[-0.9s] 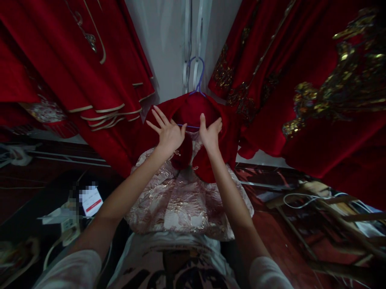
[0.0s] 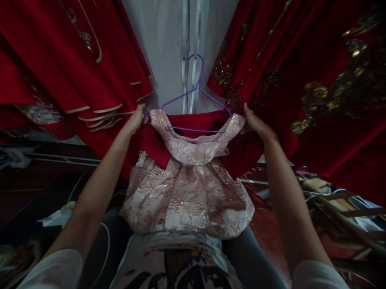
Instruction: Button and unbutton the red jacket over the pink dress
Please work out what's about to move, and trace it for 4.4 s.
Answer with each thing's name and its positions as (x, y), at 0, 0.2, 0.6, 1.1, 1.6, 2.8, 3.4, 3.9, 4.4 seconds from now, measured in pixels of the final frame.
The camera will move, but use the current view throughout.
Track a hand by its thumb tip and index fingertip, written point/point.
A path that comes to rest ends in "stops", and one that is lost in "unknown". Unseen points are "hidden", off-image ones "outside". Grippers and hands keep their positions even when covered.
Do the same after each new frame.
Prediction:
red jacket: (193, 130) (196, 130) (193, 136) (193, 136) (193, 136) (193, 136) (193, 136) (193, 136) (188, 142)
left hand: (143, 104)/(152, 119) (149, 104)/(156, 114) (159, 108)/(161, 107) (150, 113)/(151, 114) (192, 137)/(193, 138) (199, 144)/(201, 146) (140, 125)/(145, 126) (163, 105)/(164, 108) (150, 125)/(149, 122)
right hand: (245, 105)/(235, 119) (250, 105)/(242, 119) (235, 114)/(234, 112) (244, 116)/(242, 115) (220, 126)/(218, 126) (232, 106)/(231, 105) (228, 105)/(229, 104) stops

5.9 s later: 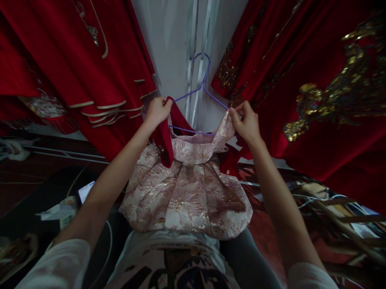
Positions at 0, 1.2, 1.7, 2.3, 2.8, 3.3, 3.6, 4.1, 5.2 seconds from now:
red jacket: (175, 138) (192, 127) (194, 131) (193, 133) (194, 135) stops
pink brocade dress: (189, 185) (186, 199) stops
left hand: (171, 100)/(168, 106) (186, 112)/(183, 117) (189, 114)/(186, 116) (191, 115)/(189, 115) (196, 130)/(194, 131) (194, 137)/(188, 130) (194, 136)/(189, 132) (196, 136)/(195, 131) (185, 142)/(185, 139)
right hand: (231, 109)/(232, 110) (251, 117)/(252, 110) (233, 125)/(235, 119) (199, 129)/(205, 123) (197, 135)/(202, 131) (199, 137)/(201, 132) (199, 137)/(201, 132) (199, 135)/(199, 127) (219, 150)/(216, 144)

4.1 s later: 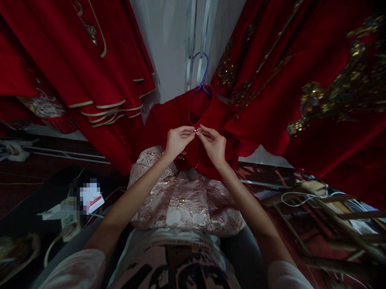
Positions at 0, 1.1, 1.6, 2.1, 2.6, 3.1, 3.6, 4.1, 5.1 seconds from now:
left hand: (196, 135)/(195, 130) (185, 141)/(185, 137) (182, 141)/(175, 139) (176, 136)/(177, 135) (179, 139)/(178, 135) (179, 139)/(178, 136) (179, 140)/(178, 137) (176, 141)/(175, 140) (185, 163)/(185, 158)
right hand: (199, 133)/(199, 125) (219, 148)/(215, 142) (208, 161)/(210, 149) (179, 138)/(179, 134) (183, 137)/(182, 136) (185, 137)/(183, 136) (181, 138)/(180, 137) (186, 140)/(183, 137) (189, 161)/(190, 159)

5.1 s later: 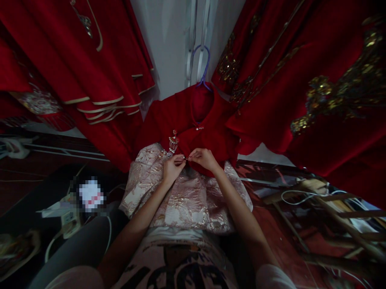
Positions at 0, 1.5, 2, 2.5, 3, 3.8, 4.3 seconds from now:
left hand: (184, 162)/(185, 157) (176, 159)/(178, 157) (184, 161)/(183, 159) (178, 151)/(177, 150) (178, 139)/(179, 138) (200, 130)/(200, 125) (201, 128)/(202, 126)
right hand: (188, 159)/(190, 158) (197, 148)/(195, 148) (188, 160)/(187, 156) (189, 164)/(189, 159) (195, 168)/(194, 161) (206, 174)/(203, 168) (206, 172)/(201, 161)

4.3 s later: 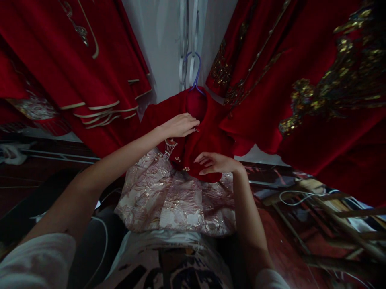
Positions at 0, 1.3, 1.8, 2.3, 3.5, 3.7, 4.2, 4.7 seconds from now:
red jacket: (191, 134) (180, 117) (179, 135) stops
pink brocade dress: (180, 197) (180, 197) (181, 181) stops
left hand: (195, 131)/(196, 129) (166, 113)/(163, 112) (155, 113)/(154, 118) (142, 117)/(142, 118) (186, 139)/(187, 141) (190, 140)/(191, 143) (176, 121)/(182, 123) (141, 118)/(145, 121)
right hand: (200, 174)/(195, 163) (222, 105)/(227, 110) (235, 105)/(230, 113) (242, 122)/(241, 123) (249, 121)/(247, 122) (243, 114)/(242, 115) (227, 104)/(225, 103) (229, 104)/(226, 102)

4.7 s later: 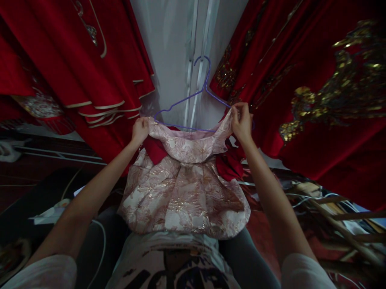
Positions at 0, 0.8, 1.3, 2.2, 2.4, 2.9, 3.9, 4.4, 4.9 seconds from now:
red jacket: (192, 141) (192, 141) (192, 141) (192, 144) (192, 144) (191, 144) (189, 127) (197, 126) (201, 127)
pink brocade dress: (188, 184) (188, 184) (189, 183) (190, 182) (190, 182) (191, 183) (192, 187) (190, 192) (190, 192)
left hand: (146, 119)/(150, 122) (144, 119)/(147, 124) (169, 105)/(170, 110) (159, 144)/(159, 131) (154, 137)/(152, 132) (152, 133)/(150, 132) (200, 133)/(193, 137) (186, 115)/(183, 115) (184, 116)/(182, 116)
right hand: (235, 108)/(232, 106) (235, 109)/(232, 106) (234, 109)/(231, 107) (231, 109)/(229, 110) (231, 110)/(229, 110) (230, 110)/(229, 111) (222, 107)/(223, 120) (225, 116)/(230, 109) (262, 122)/(268, 119)

